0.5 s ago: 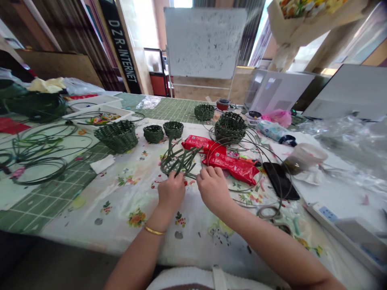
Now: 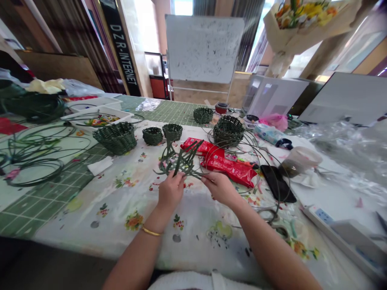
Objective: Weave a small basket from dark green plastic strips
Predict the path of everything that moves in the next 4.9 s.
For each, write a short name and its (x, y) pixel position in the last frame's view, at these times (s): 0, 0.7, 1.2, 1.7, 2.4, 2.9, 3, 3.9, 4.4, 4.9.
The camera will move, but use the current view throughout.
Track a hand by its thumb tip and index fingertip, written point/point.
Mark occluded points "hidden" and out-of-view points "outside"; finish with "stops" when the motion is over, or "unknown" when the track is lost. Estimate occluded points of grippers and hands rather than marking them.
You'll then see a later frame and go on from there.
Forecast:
half-woven dark green basket: (182, 163) (192, 171) (195, 172) (198, 175) (200, 173) (200, 176) (202, 175) (207, 177) (207, 179) (210, 176)
left hand: (183, 176)/(184, 175) (190, 179)/(187, 180) (194, 174)/(190, 177) (198, 178)/(195, 179) (202, 181)/(201, 183) (203, 192)/(204, 174) (204, 188)/(202, 167) (204, 195)/(205, 168) (203, 191)/(205, 172) (208, 189)/(207, 168)
right hand: (203, 179)/(201, 183) (207, 178)/(205, 173) (210, 183)/(213, 188) (210, 187)/(203, 184) (206, 183)/(211, 190) (207, 179)/(217, 192) (209, 178)/(220, 191) (215, 182)/(227, 197) (214, 183)/(222, 200) (216, 180)/(223, 198)

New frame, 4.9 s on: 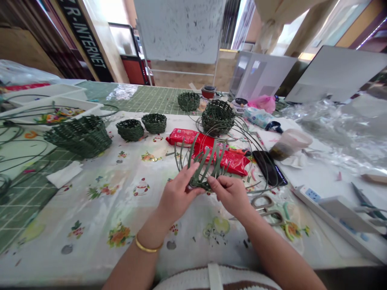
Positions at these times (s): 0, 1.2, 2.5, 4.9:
half-woven dark green basket: (201, 174) (194, 180) (197, 173) (213, 158)
long dark green weaving strip: (248, 151) (244, 153) (248, 158) (265, 143)
left hand: (201, 189)/(197, 165) (199, 198)/(199, 200) (194, 188)/(195, 169) unknown
right hand: (209, 179)/(218, 197) (203, 194)/(210, 204) (206, 185)/(202, 184) (238, 162)/(234, 173)

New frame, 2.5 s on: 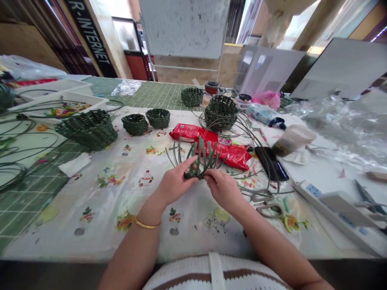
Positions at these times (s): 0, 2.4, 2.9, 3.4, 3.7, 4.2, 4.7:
half-woven dark green basket: (199, 165) (216, 151) (215, 152) (226, 152) (214, 156) (211, 166) (204, 154)
long dark green weaving strip: (249, 151) (267, 136) (262, 134) (265, 135) (258, 134) (253, 135) (252, 138)
right hand: (208, 176)/(204, 176) (239, 155)/(235, 165) (240, 156)/(236, 167) (247, 157)/(243, 169) (234, 160)/(233, 171) (231, 163)/(227, 169) (221, 170)/(219, 178)

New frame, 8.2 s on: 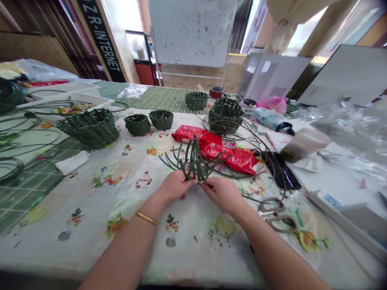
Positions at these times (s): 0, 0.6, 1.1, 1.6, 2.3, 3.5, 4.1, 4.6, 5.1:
half-woven dark green basket: (195, 168) (191, 170) (197, 168) (197, 168) (200, 167) (201, 167) (197, 165) (199, 173) (204, 176)
long dark green weaving strip: (251, 155) (257, 155) (255, 153) (256, 153) (258, 152) (256, 149) (261, 158) (277, 166) (269, 174)
left hand: (197, 181)/(198, 182) (199, 171)/(197, 176) (202, 169)/(203, 177) (205, 181)/(199, 181) (204, 179)/(202, 184) (201, 181)/(200, 181) (199, 177)/(196, 179) (203, 188)/(206, 189) (204, 187)/(206, 189)
right hand: (205, 186)/(203, 190) (205, 181)/(205, 168) (208, 175)/(210, 178) (209, 179)/(211, 187) (210, 178)/(215, 187) (224, 179)/(223, 180) (211, 177)/(211, 176) (211, 184)/(206, 182) (215, 174)/(215, 177)

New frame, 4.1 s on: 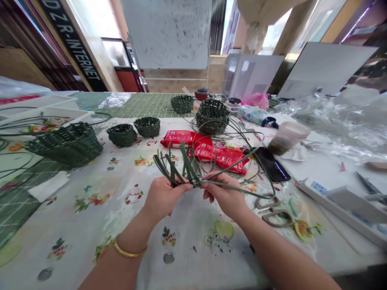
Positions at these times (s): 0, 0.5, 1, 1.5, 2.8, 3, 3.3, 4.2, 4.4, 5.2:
half-woven dark green basket: (187, 172) (190, 180) (195, 183) (195, 180) (192, 179) (192, 179) (195, 177) (193, 176) (191, 179) (194, 188)
long dark green weaving strip: (248, 157) (264, 163) (258, 172) (260, 173) (254, 172) (254, 172) (257, 171) (244, 162) (235, 165) (238, 164)
left hand: (190, 185)/(188, 187) (196, 195)/(199, 196) (197, 194)/(199, 195) (198, 189)/(197, 192) (195, 188)/(196, 189) (196, 189)/(197, 191) (195, 187)/(196, 190) (197, 186)/(195, 191) (194, 183)/(191, 193) (195, 205)/(200, 203)
right hand: (203, 183)/(203, 181) (203, 190)/(198, 188) (206, 179)/(206, 182) (204, 179)/(211, 179) (205, 182)/(197, 174) (207, 180)/(205, 173) (211, 183)/(220, 183) (209, 186)/(209, 189) (205, 190)/(207, 193) (211, 207)/(210, 215)

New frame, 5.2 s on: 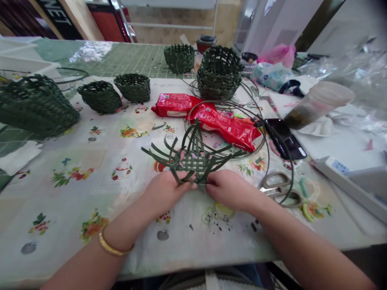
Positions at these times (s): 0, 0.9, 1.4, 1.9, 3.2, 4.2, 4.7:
long dark green weaving strip: (251, 137) (243, 133) (239, 130) (235, 130) (247, 131) (258, 131) (251, 129)
left hand: (193, 184)/(198, 180) (190, 184)/(198, 175) (190, 182)/(196, 177) (190, 181)/(192, 170) (191, 184)/(196, 177) (198, 174)/(195, 178) (199, 189)/(200, 185)
right hand: (211, 186)/(209, 194) (210, 183)/(209, 181) (205, 182)/(198, 182) (203, 183)/(199, 187) (200, 178)/(203, 181) (201, 180)/(200, 184) (204, 184)/(200, 184)

